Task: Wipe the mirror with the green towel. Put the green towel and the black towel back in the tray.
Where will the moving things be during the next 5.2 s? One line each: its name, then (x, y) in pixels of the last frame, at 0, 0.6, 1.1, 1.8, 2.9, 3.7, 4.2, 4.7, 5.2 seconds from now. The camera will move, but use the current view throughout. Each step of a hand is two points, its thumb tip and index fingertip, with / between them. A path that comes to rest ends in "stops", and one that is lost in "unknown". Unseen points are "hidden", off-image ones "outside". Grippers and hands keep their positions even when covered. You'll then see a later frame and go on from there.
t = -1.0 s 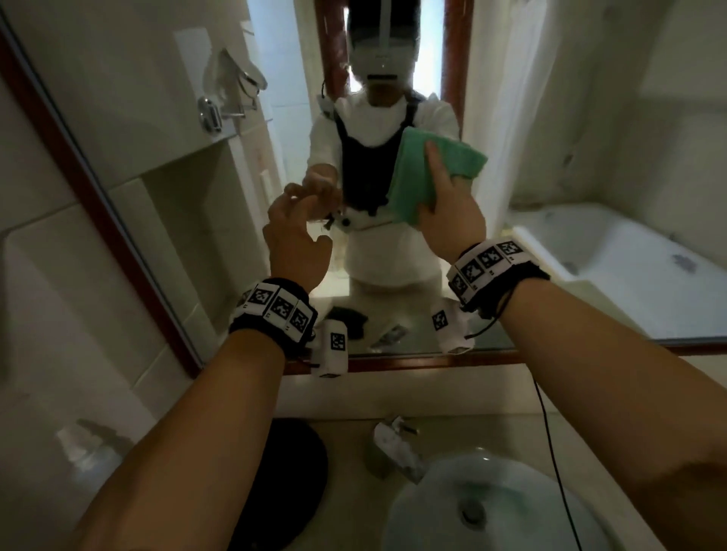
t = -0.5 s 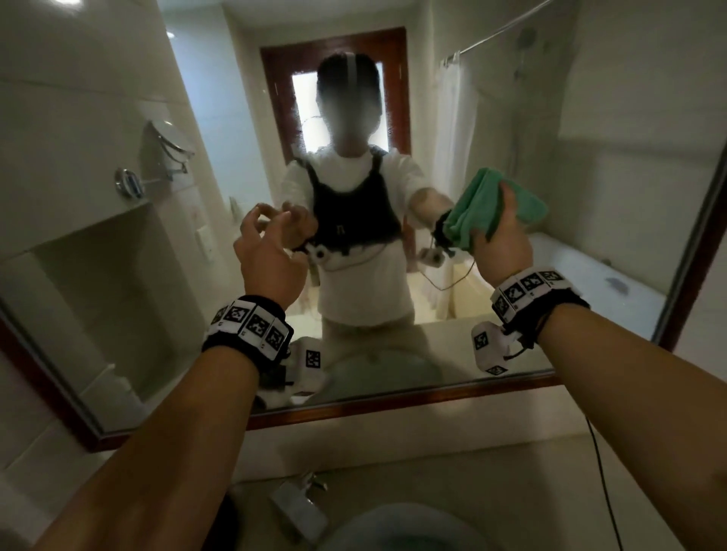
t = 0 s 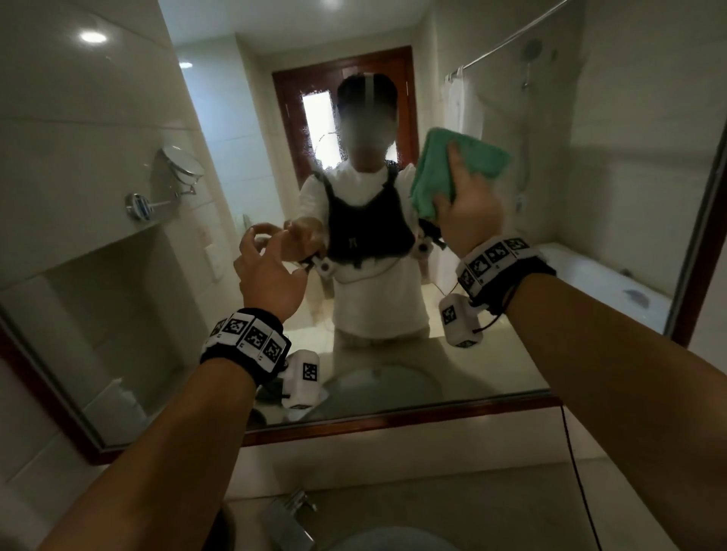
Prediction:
green towel: (454, 170) (361, 220) (339, 298) (286, 390) outside (192, 543) (190, 537) (188, 532) (188, 532)
left hand: (300, 271)/(287, 236) (334, 292)/(326, 263) (339, 314)/(329, 301) (255, 394)/(264, 379) outside/(130, 534) (159, 538)/(167, 520) (151, 543)/(162, 522) outside outside
right hand: (443, 184)/(461, 139) (363, 240)/(349, 225) (338, 323)/(325, 292) (301, 391)/(307, 375) (172, 536)/(164, 527) (189, 537)/(193, 524) (185, 533)/(192, 517) outside outside

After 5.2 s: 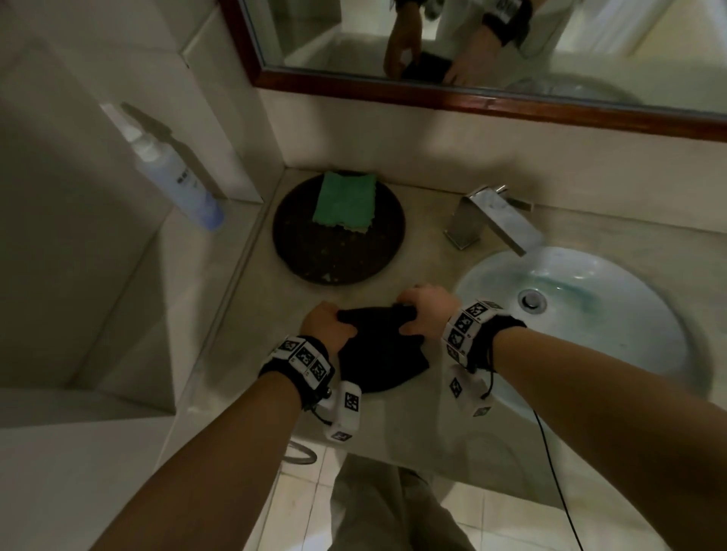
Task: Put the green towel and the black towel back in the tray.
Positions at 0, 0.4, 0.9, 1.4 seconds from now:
black towel: (381, 347) (383, 344) (351, 275) (342, 232)
left hand: (358, 333)/(348, 330) (368, 326)/(365, 316) (340, 248)/(344, 233) (329, 203)/(336, 195)
right hand: (400, 327)/(400, 301) (409, 328)/(407, 310) (378, 256)/(381, 242) (358, 219)/(350, 228)

